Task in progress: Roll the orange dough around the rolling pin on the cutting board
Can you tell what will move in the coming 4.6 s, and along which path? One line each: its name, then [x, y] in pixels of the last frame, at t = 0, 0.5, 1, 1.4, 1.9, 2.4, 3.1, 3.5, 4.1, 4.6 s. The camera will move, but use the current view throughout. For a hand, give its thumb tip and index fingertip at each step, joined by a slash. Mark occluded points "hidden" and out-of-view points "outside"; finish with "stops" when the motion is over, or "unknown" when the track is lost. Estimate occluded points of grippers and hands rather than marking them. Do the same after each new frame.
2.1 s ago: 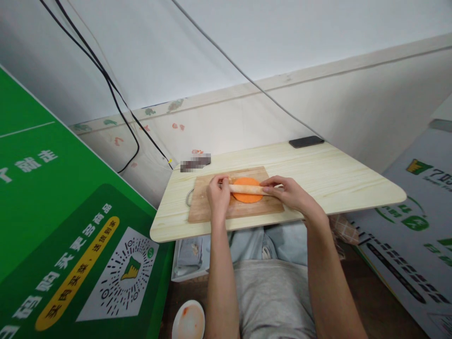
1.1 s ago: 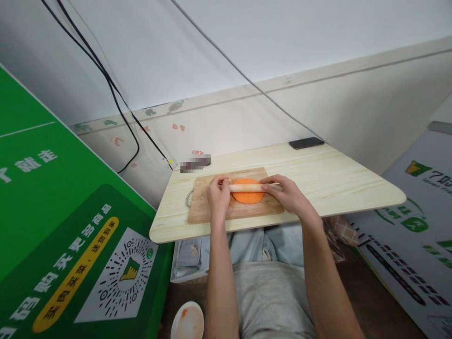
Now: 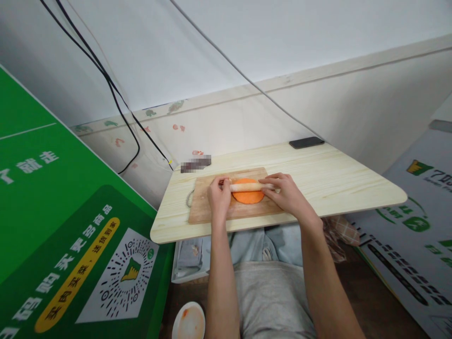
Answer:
right hand: [263, 188]/[257, 181] [258, 186]/[256, 182] [261, 186]/[256, 181] [254, 187]/[252, 181] [260, 185]/[258, 179] [257, 184]/[252, 180] [255, 185]/[245, 181] [246, 186]/[239, 180] [251, 188]/[237, 183] [246, 193]/[237, 191]

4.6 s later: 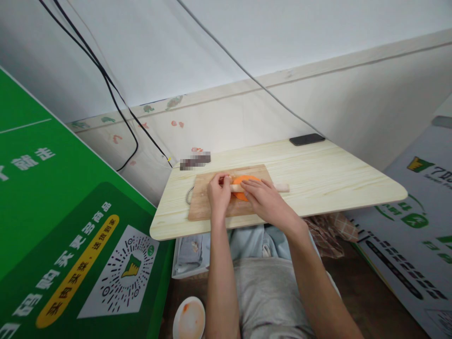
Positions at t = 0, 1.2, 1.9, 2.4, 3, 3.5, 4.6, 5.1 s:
right hand: [246, 191]/[236, 189] [237, 185]/[234, 178] [235, 191]/[234, 179] [233, 200]/[232, 185] [234, 198]/[232, 184] [233, 194]/[232, 179] [234, 200]/[232, 183] [233, 201]/[232, 184]

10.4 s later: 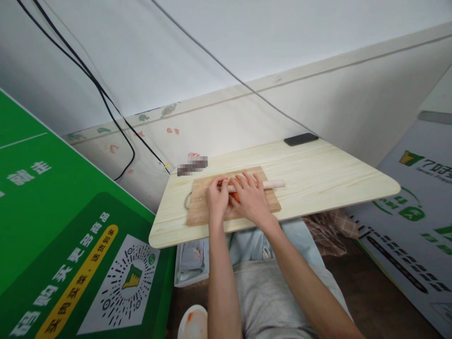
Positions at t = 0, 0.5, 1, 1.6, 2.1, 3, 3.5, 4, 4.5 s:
right hand: [230, 194]/[231, 180] [229, 203]/[229, 185] [230, 201]/[230, 183] [231, 191]/[230, 177] [234, 193]/[237, 177] [231, 194]/[231, 179] [231, 198]/[230, 183] [230, 201]/[230, 185] [232, 194]/[230, 181]

